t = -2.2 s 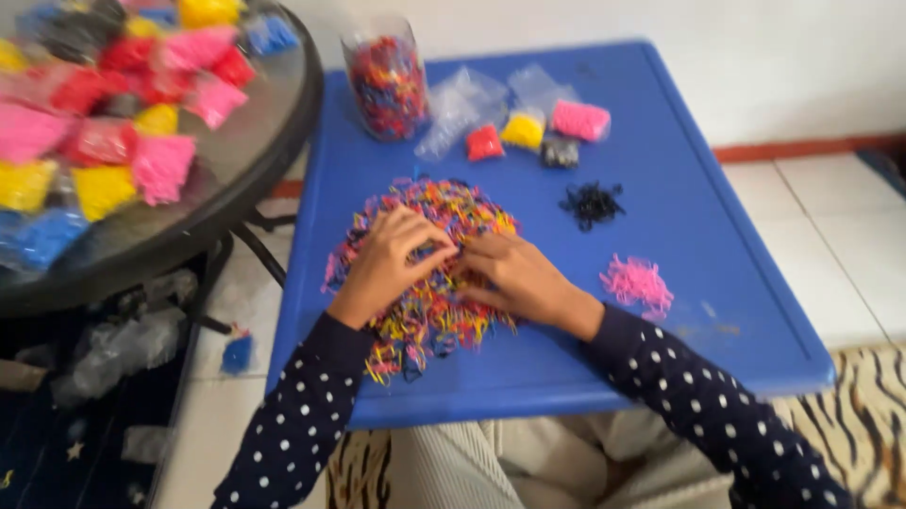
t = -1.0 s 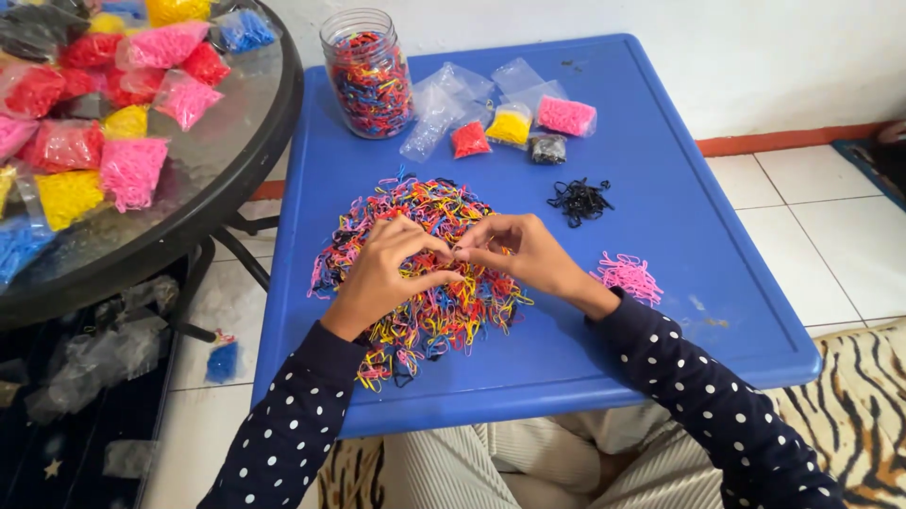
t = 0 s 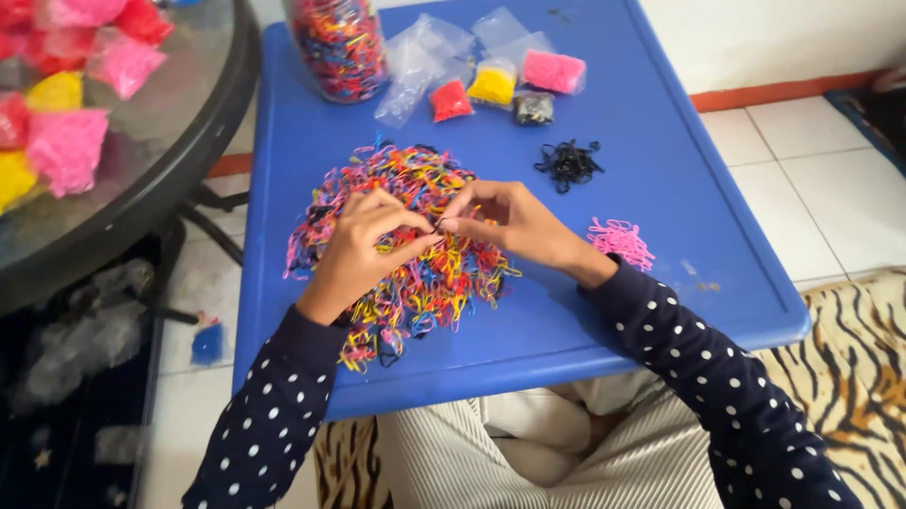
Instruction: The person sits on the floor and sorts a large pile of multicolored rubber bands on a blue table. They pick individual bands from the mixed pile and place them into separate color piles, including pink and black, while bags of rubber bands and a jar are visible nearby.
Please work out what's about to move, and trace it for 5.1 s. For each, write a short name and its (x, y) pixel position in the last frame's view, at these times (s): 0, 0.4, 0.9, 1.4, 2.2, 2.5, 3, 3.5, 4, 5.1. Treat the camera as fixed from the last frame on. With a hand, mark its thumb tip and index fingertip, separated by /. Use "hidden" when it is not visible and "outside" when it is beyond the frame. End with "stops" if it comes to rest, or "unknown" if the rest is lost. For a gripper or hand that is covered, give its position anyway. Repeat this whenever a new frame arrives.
black rubber band: (436, 226) (458, 201) (575, 143) hidden hidden hidden hidden hidden hidden hidden
black rubber band: hidden hidden hidden hidden hidden (453, 249) (449, 246) (456, 244) (568, 154) hidden
left hand: (430, 241)/(428, 234) (434, 239)/(433, 231) (427, 237)/(425, 230) (418, 227)/(416, 218) (444, 247)/(439, 234) (448, 261)/(444, 236) (444, 255)/(445, 232) (444, 252)/(444, 242) (439, 248)/(431, 245) (404, 212)/(397, 235)
right hand: (446, 232)/(442, 222) (457, 209)/(459, 203) (576, 143)/(575, 131) (458, 259)/(458, 247) (476, 271)/(471, 255) (456, 258)/(451, 242) (456, 258)/(451, 237) (471, 251)/(457, 233) (588, 156)/(568, 151) (420, 304)/(427, 273)

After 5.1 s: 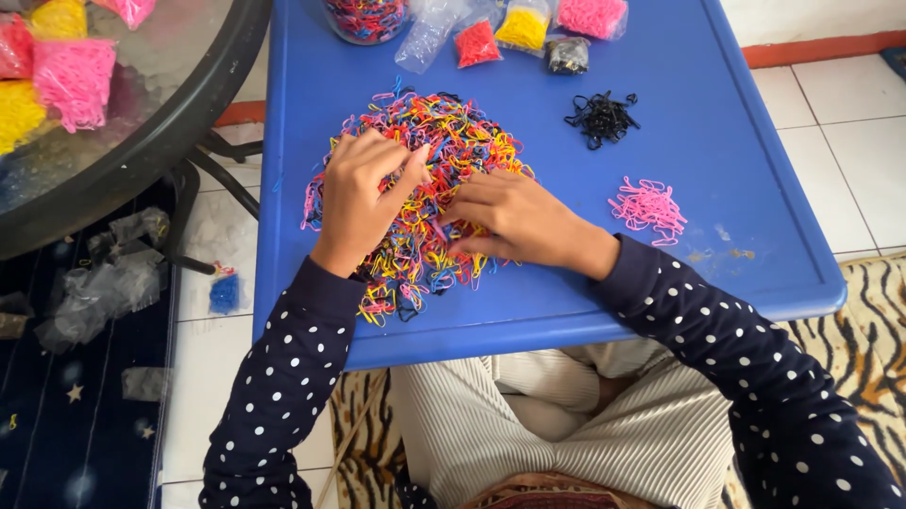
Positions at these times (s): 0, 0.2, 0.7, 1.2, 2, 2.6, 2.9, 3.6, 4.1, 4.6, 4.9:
black rubber band: hidden hidden hidden hidden hidden hidden (451, 177) (459, 180) (458, 181) (585, 79) hidden
left hand: (428, 154)/(419, 180) (423, 147)/(418, 181) (430, 152)/(416, 189) (434, 154)/(409, 192) (453, 179)/(437, 169) (437, 167)/(427, 174) (453, 184)/(447, 172) (449, 177)/(445, 170) (454, 183)/(452, 176) (453, 181)/(441, 181) (451, 179)/(438, 178)
right hand: (441, 252)/(449, 221) (442, 229)/(447, 210) (445, 209)/(453, 204) (438, 221)/(442, 206) (467, 170)/(463, 159) (456, 187)/(460, 176) (457, 181)/(458, 175) (468, 179)/(478, 167) (457, 192)/(459, 175) (588, 82)/(595, 81) (619, 86)/(625, 77)

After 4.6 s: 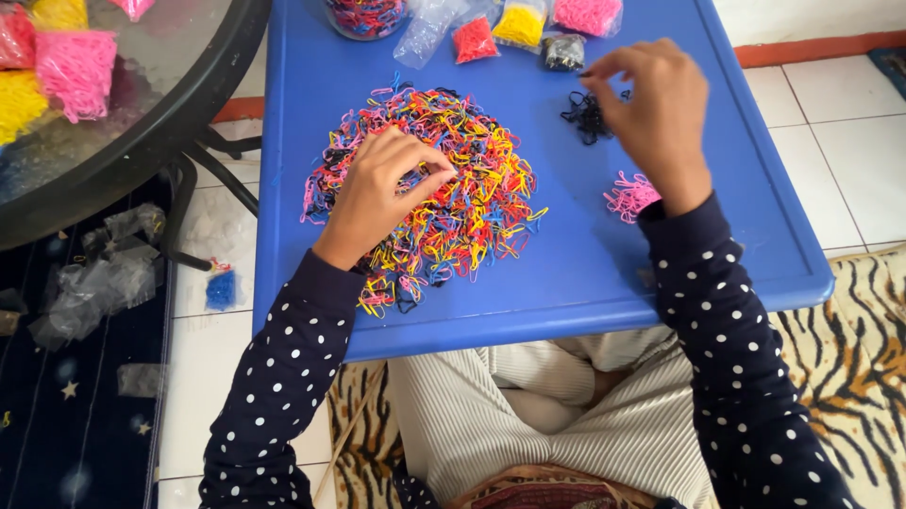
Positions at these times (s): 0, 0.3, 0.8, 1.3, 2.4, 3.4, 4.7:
black rubber band: hidden hidden hidden (475, 174) (526, 118) hidden (548, 97)
left hand: (453, 175)/(442, 174) (452, 173)/(439, 172) (443, 170)/(428, 174) (451, 178)/(445, 174) (461, 184)/(448, 179) (462, 201)/(459, 176) (453, 185)/(450, 162)
right hand: (586, 79)/(593, 78) (616, 84)/(622, 75) (536, 112)/(534, 112) (481, 173)/(493, 168) (543, 121)/(532, 118) (520, 155)/(520, 145) (480, 169)/(469, 148)

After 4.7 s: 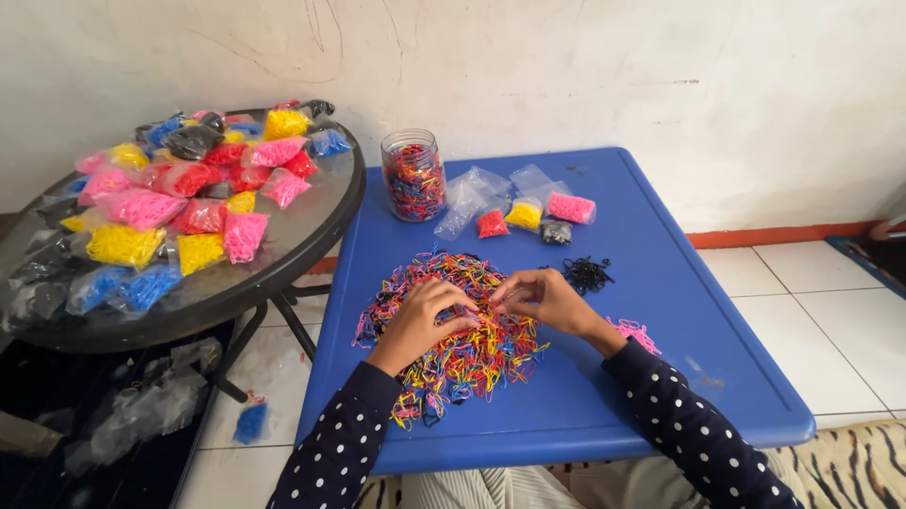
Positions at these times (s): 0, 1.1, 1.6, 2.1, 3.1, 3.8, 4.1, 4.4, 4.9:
pink rubber band: hidden hidden (476, 317) (482, 314) (482, 311) (479, 315) (488, 301) (572, 287) (587, 310)
left hand: (478, 326)/(476, 311) (473, 320)/(471, 313) (469, 313)/(470, 308) (476, 320)/(473, 310) (473, 318)/(471, 310) (485, 332)/(474, 319) (476, 323)/(474, 319) (466, 319)/(468, 310) (463, 311)/(463, 307)
right hand: (498, 316)/(490, 301) (486, 317)/(485, 307) (482, 323)/(485, 316) (487, 316)/(486, 312) (490, 315)/(491, 298) (482, 318)/(482, 310) (490, 307)/(491, 299) (572, 289)/(571, 281) (591, 314)/(584, 304)

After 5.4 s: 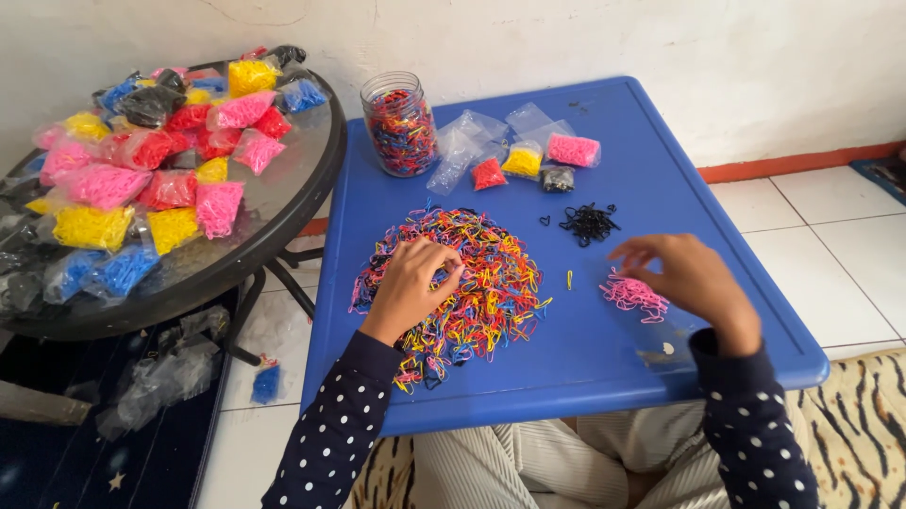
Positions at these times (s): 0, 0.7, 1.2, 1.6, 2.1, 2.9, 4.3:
yellow rubber band: (569, 280) (506, 251) hidden hidden hidden hidden hidden
pink rubber band: hidden hidden hidden hidden (474, 268) (497, 246) hidden
left hand: (461, 271)/(454, 270) (442, 246)/(440, 249) (449, 255)/(447, 254) (453, 260)/(452, 257) (471, 276)/(467, 261) (467, 272)/(465, 266) (454, 259)/(451, 255)
right hand: (629, 272)/(610, 264) (511, 261)/(509, 259) (477, 273)/(484, 265) (473, 273)/(476, 268) (478, 270)/(475, 263) (498, 251)/(501, 246) (475, 294)/(478, 272)

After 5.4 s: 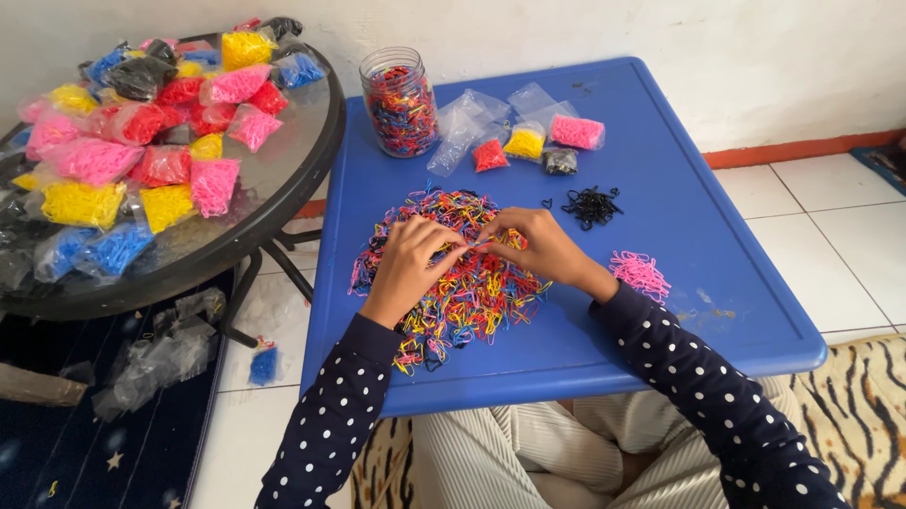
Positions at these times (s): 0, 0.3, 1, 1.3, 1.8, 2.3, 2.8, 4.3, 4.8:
pink rubber band: (476, 246) (480, 248) (483, 235) (543, 225) (599, 243) hidden hidden hidden hidden
left hand: (464, 251)/(461, 243) (457, 244)/(455, 237) (463, 251)/(460, 242) (463, 251)/(459, 245) (463, 254)/(460, 246) (453, 241)/(449, 237) (450, 237)/(445, 237) (471, 259)/(471, 244) (475, 264)/(477, 253)
right hand: (483, 251)/(479, 240) (486, 254)/(485, 240) (488, 235)/(489, 231) (548, 227)/(548, 218) (607, 247)/(607, 238) (565, 253)/(567, 254) (496, 266)/(498, 256) (478, 267)/(478, 235) (475, 271)/(472, 235)

